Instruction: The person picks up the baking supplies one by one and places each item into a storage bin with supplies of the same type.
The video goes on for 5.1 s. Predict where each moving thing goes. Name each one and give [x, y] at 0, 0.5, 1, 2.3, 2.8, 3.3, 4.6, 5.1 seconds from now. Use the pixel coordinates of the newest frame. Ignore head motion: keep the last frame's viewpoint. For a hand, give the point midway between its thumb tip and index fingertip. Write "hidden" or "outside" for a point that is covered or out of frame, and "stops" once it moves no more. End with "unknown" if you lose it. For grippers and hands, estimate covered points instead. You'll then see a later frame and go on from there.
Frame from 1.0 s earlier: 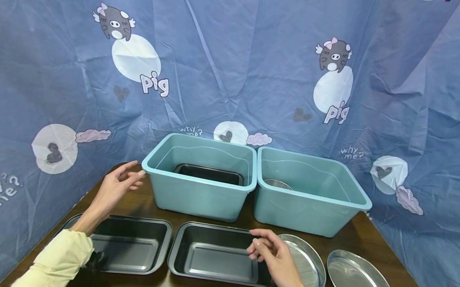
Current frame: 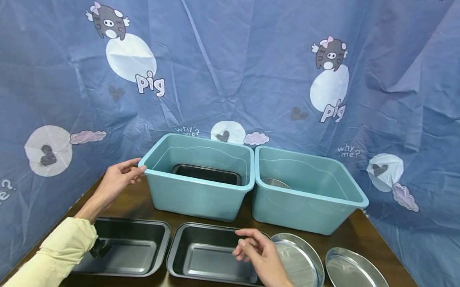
right hand: [234, 232] [218, 234] [201, 238] [170, 257] [165, 261] [166, 259] [166, 252] [162, 248]

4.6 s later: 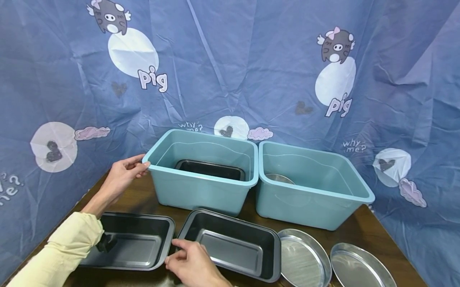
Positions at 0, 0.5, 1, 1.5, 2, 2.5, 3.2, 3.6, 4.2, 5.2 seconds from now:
dark rectangular loaf pan: [111, 241] [111, 241] [111, 240] [110, 240] [112, 244] [122, 243] [129, 237] [137, 236] [152, 228] [169, 221]
right hand: [171, 247] [167, 242] [164, 242] [164, 243] [166, 239] [174, 234] [183, 228] [190, 227] [203, 222] [220, 219]

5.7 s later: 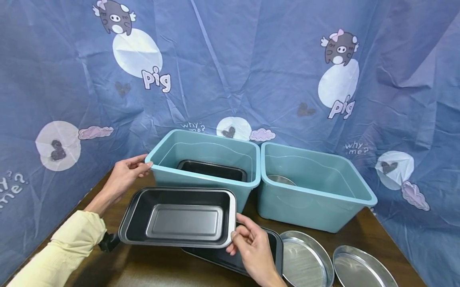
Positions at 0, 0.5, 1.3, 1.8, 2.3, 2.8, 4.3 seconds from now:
dark rectangular loaf pan: [180, 217] [183, 213] [193, 203] [200, 192] [204, 184] [206, 171] [212, 155]
right hand: [230, 218] [235, 217] [248, 210] [253, 202] [256, 195] [255, 186] [254, 168]

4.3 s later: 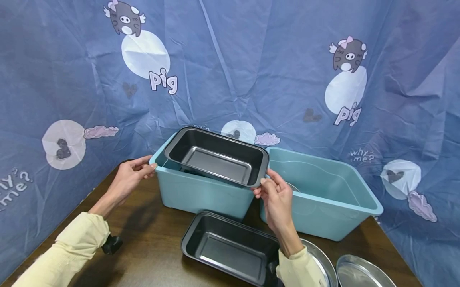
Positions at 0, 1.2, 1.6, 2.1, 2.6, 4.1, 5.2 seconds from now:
dark rectangular loaf pan: [217, 158] [219, 163] [222, 169] [214, 172] stops
right hand: [259, 172] [253, 166] [249, 164] [247, 169] [255, 177] [269, 206] [284, 221]

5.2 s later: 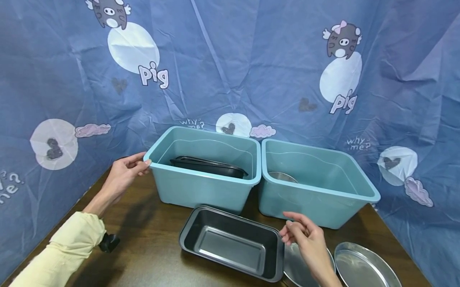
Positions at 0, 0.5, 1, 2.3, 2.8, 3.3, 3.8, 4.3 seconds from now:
right hand: [280, 213] [284, 221] [286, 231] [281, 254] [280, 259] [275, 260] stops

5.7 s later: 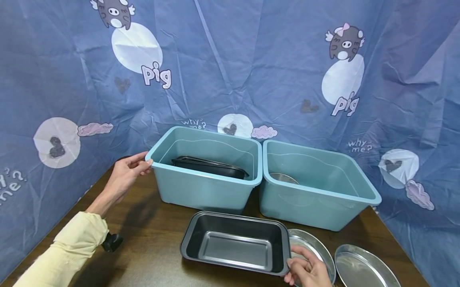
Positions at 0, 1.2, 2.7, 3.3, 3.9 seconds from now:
dark rectangular loaf pan: [236, 242] [237, 237] [237, 224] [239, 211] [241, 194]
right hand: [283, 248] [285, 245] [291, 230] [295, 222] [296, 207]

